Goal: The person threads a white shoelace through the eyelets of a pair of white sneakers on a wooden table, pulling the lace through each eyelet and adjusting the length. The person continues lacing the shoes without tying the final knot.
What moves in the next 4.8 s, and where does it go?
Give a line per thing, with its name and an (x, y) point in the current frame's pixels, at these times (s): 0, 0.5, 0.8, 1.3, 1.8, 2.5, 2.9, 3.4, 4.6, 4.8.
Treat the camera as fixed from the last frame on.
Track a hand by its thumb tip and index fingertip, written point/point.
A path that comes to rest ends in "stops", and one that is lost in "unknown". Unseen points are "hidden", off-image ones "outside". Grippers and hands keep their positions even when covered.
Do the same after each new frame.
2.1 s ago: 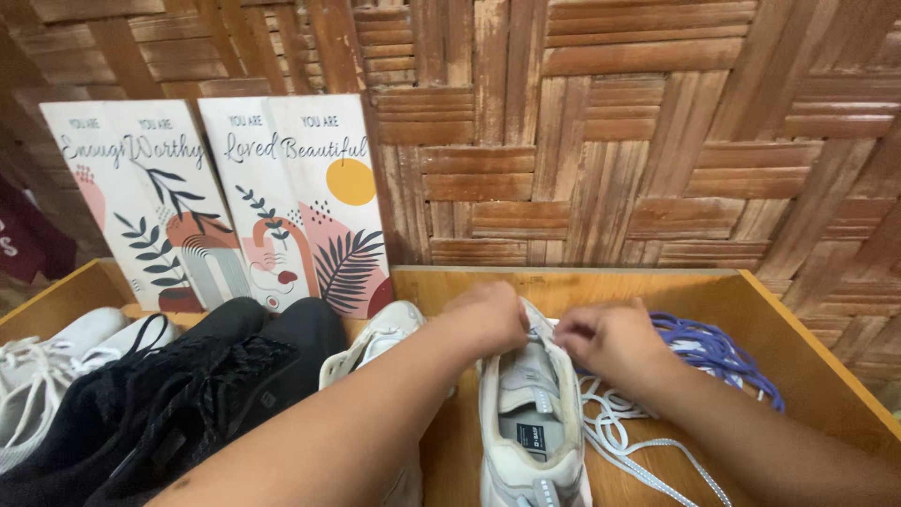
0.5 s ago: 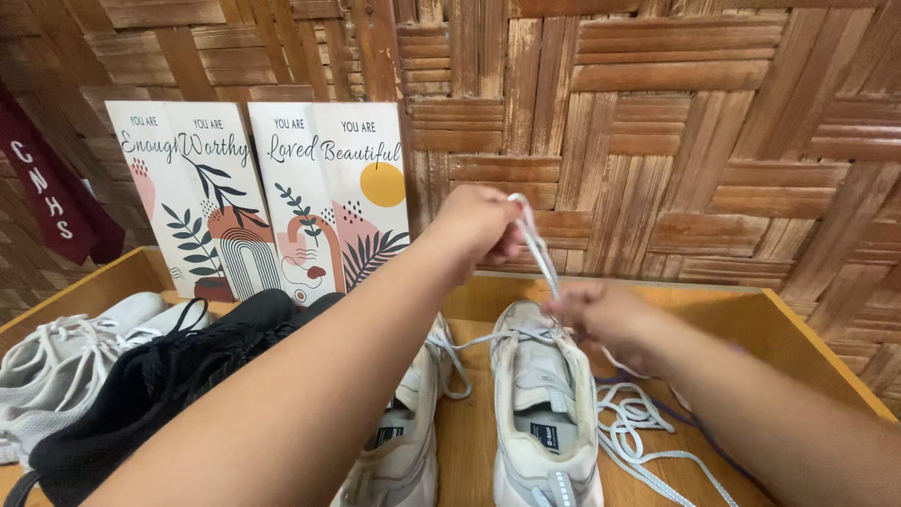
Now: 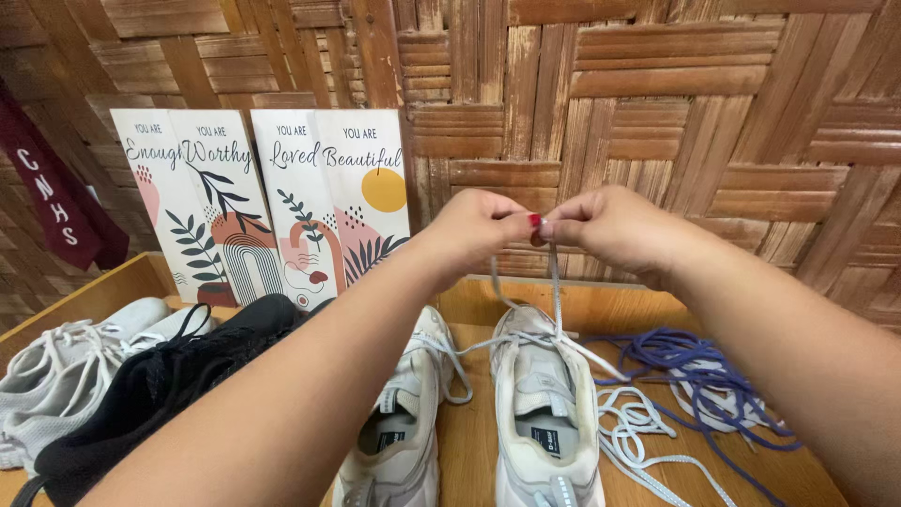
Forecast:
white shoelace: (553, 268) (515, 209) (524, 194) (519, 222) (533, 242) (559, 280) (535, 277) (514, 336) stops
left hand: (531, 225)/(533, 234) (485, 196)/(490, 207) (492, 201)/(494, 216) (506, 232)/(511, 234) (453, 249)/(452, 253) (531, 268)/(529, 260) (529, 288)/(524, 283) (498, 349)/(495, 350) (509, 333)/(507, 341) (501, 338)/(498, 345)
right hand: (542, 229)/(537, 235) (536, 256)/(534, 265) (559, 200)/(557, 216) (521, 229)/(515, 228) (586, 246)/(592, 237) (548, 236)/(540, 268) (552, 277)/(556, 284) (530, 327)/(527, 331) (517, 346)/(521, 355) (516, 343)/(516, 352)

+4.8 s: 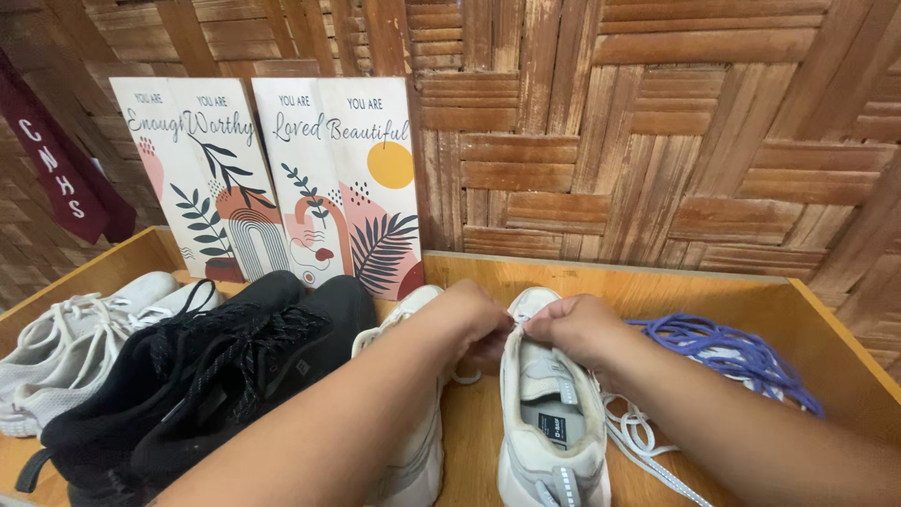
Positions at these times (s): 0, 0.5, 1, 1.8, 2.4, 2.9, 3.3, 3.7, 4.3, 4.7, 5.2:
white sneaker: (552, 404) (531, 405) (533, 405) (532, 403) (533, 408) (534, 412) (531, 406) (523, 407) (531, 407) (529, 413) (541, 412)
white shoelace: (520, 324) (511, 317) (468, 315) (491, 323) (446, 292) (511, 316) (473, 324) (451, 320) (458, 306) (469, 305) (516, 313)
left hand: (511, 322)/(508, 328) (486, 317)/(477, 311) (440, 293)/(433, 282) (479, 319)/(470, 308) (398, 268)/(393, 260) (498, 320)/(495, 314) (431, 313)/(436, 291) (403, 304)/(401, 276) (422, 294)/(416, 284) (445, 309)/(448, 274) (498, 330)/(488, 312)
right hand: (527, 327)/(527, 337) (518, 334)/(516, 307) (496, 325)/(502, 324) (508, 335)/(501, 327) (515, 334)/(506, 325) (505, 335)/(503, 334) (514, 339)/(502, 328) (511, 340)/(498, 325) (518, 340)/(505, 325) (514, 340)/(506, 323) (511, 339)/(527, 298)

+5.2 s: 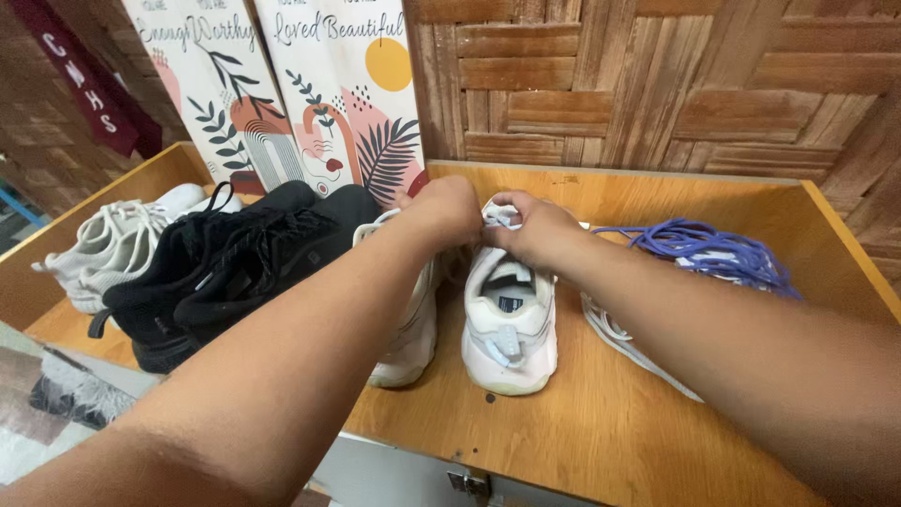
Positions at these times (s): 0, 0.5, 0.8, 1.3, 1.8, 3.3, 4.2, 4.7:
white sneaker: (510, 303) (515, 301) (521, 289) (493, 295) stops
white shoelace: (490, 218) (454, 225) (434, 206) (475, 221) (439, 218) (456, 231) (484, 94) (514, 82)
left hand: (473, 234)/(464, 220) (431, 215)/(414, 207) (383, 193)/(393, 194) (458, 230)/(454, 214) (428, 209)/(414, 214) (463, 198)/(456, 207) (491, 70)/(504, 85) (454, 71)/(461, 87)
right hand: (483, 241)/(500, 204) (489, 252)/(490, 206) (497, 238)/(505, 219) (482, 223)/(489, 213) (503, 221)/(498, 220) (486, 204)/(476, 201) outside/(493, 12) (534, 103)/(536, 122)

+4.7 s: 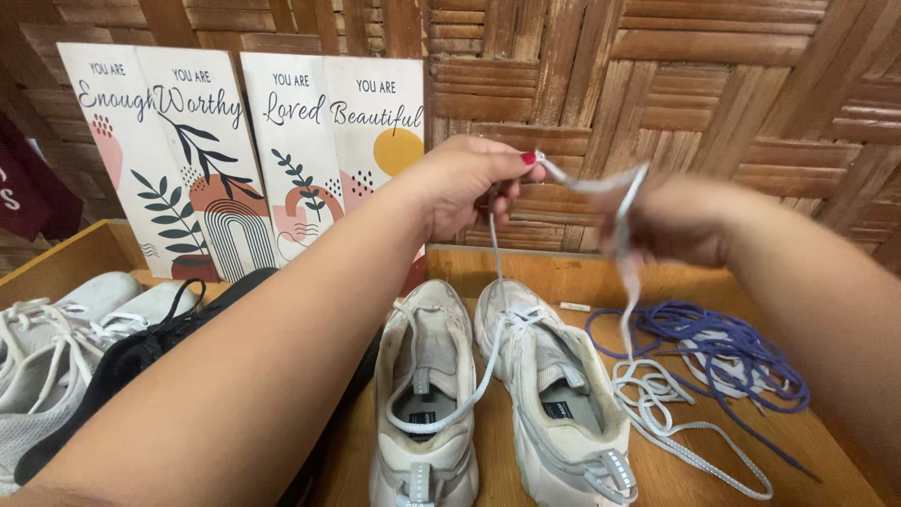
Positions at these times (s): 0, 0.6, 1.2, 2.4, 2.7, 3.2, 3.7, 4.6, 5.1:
white shoelace: (584, 183) (558, 262) (562, 208) (557, 258) (554, 284) (512, 304) (528, 302) (547, 305) (553, 306)
left hand: (527, 169)/(532, 184) (545, 206)/(540, 216) (511, 216)/(513, 231) (491, 257)/(485, 268) (576, 257)/(576, 280) (584, 246)/(580, 272) (544, 280)/(536, 281) (547, 314)/(529, 309) (553, 315)/(540, 314)
right hand: (598, 202)/(598, 221) (563, 193)/(551, 222) (615, 188)/(625, 222) (618, 259)/(607, 282) (602, 268)/(591, 287) (595, 264)/(587, 249) (554, 338)/(563, 315) (585, 329)/(571, 323) (572, 308)/(557, 316)

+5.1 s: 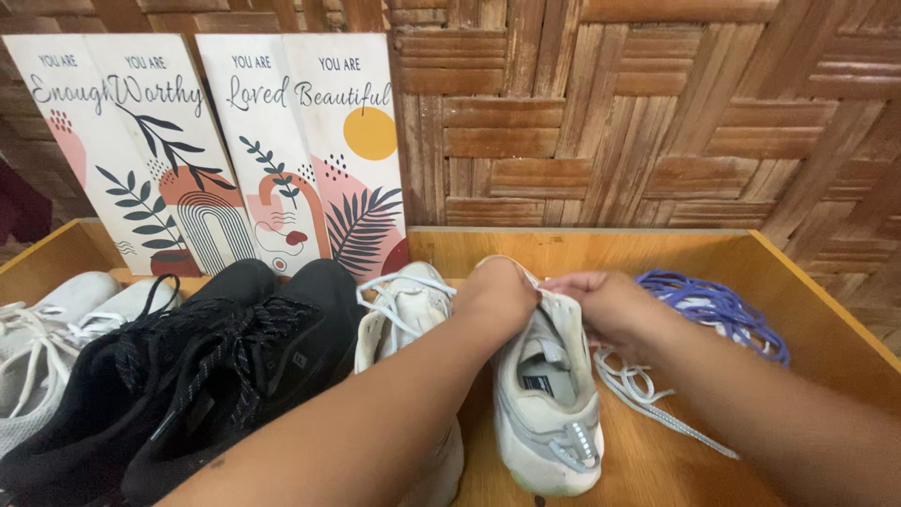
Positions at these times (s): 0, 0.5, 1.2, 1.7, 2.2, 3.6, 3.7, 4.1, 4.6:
white shoelace: (535, 284) (560, 288) (581, 302) (622, 282) (621, 303) (562, 287) (566, 292) (510, 300) (515, 304)
left hand: (535, 294)/(522, 293) (534, 307)/(517, 298) (531, 317)/(512, 298) (525, 317)/(505, 298) (531, 319)/(511, 301) (529, 289)/(523, 284) (518, 306)/(513, 300) (496, 326)/(500, 307) (477, 350)/(488, 318)
right hand: (554, 285)/(540, 294) (597, 274)/(582, 285) (575, 271)/(567, 269) (680, 281)/(677, 286) (622, 239)/(617, 241) (587, 271)/(583, 274) (592, 256)/(590, 266) (544, 327)/(523, 288) (553, 285)/(550, 302)

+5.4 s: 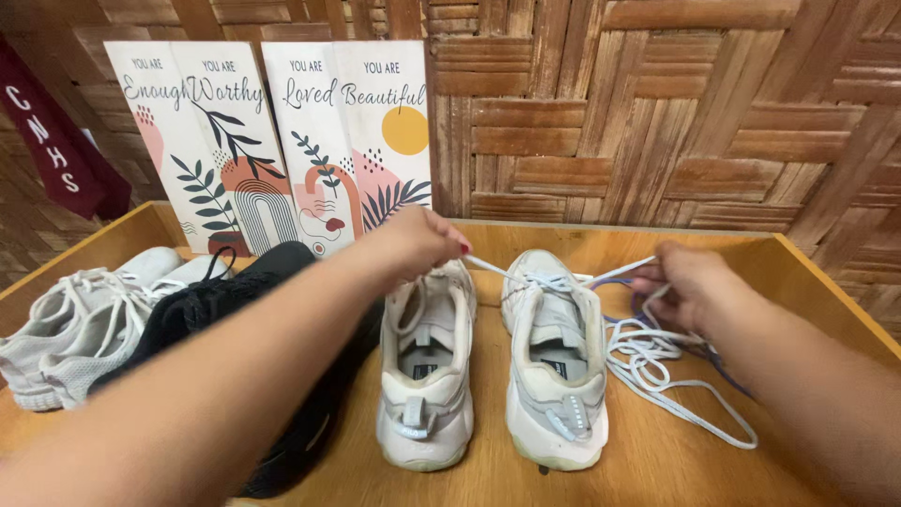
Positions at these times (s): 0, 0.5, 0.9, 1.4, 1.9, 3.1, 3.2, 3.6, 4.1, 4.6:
white shoelace: (598, 277) (621, 248) (646, 256) (677, 198) (651, 214) (629, 221) (636, 190) (614, 147) (626, 140) (618, 186)
left hand: (465, 251)/(466, 256) (568, 277)/(557, 256) (537, 308)/(537, 285) (531, 257)/(528, 262) (549, 288)/(546, 287) (543, 240)/(539, 232) (564, 231)/(561, 217) (563, 207)/(556, 215) (567, 188)/(552, 201) (590, 197)/(571, 225)
right hand: (656, 249)/(637, 269) (649, 208)/(656, 230) (693, 225)/(695, 242) (734, 121)/(742, 148) (703, 165)/(696, 194) (627, 185)/(648, 225) (640, 142)/(646, 179) (700, 66)/(722, 112) (707, 56)/(725, 110) (745, 105)/(686, 137)

